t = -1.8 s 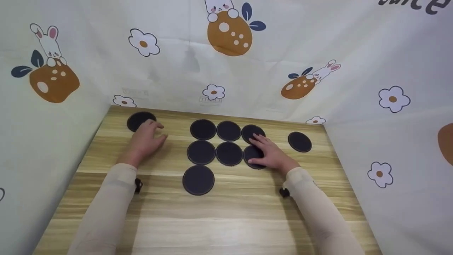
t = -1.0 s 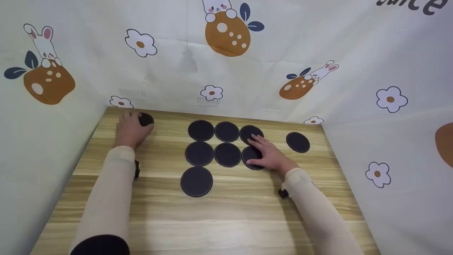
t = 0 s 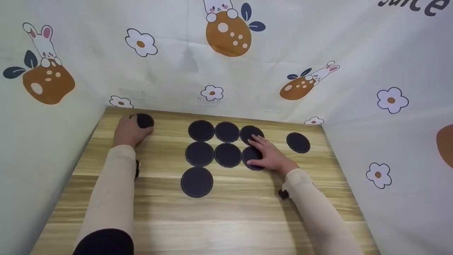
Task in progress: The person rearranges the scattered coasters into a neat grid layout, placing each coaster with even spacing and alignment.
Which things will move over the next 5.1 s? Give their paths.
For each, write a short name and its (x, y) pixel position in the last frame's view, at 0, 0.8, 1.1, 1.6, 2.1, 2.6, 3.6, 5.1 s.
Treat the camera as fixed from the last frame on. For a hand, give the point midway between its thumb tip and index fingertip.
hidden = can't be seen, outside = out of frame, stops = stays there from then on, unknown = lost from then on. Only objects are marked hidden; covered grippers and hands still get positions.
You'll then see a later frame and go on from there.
round black coaster: (141, 123) (156, 125) (170, 129) (190, 139) (207, 150) (219, 162) (230, 179) (229, 182)
left hand: (141, 125) (155, 126) (169, 132) (191, 142) (207, 152) (219, 164) (232, 182) (232, 185)

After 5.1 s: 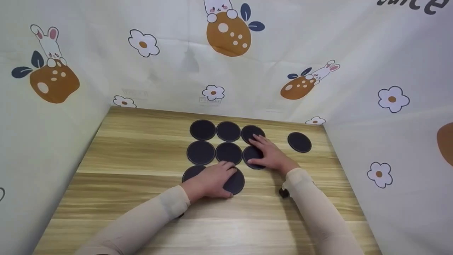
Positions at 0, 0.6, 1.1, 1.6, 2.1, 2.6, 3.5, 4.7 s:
left hand: (232, 184) (232, 185) (232, 185) (230, 180) (218, 169) (210, 166) (204, 171) (203, 171)

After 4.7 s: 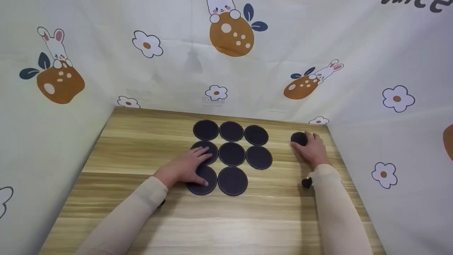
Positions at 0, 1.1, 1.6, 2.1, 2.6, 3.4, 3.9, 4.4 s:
round black coaster: (302, 142) (299, 143) (292, 152) (284, 163) (272, 176) (265, 181) stops
right hand: (297, 139) (294, 143) (286, 154) (275, 166) (263, 177) (256, 182) (254, 184) (253, 185)

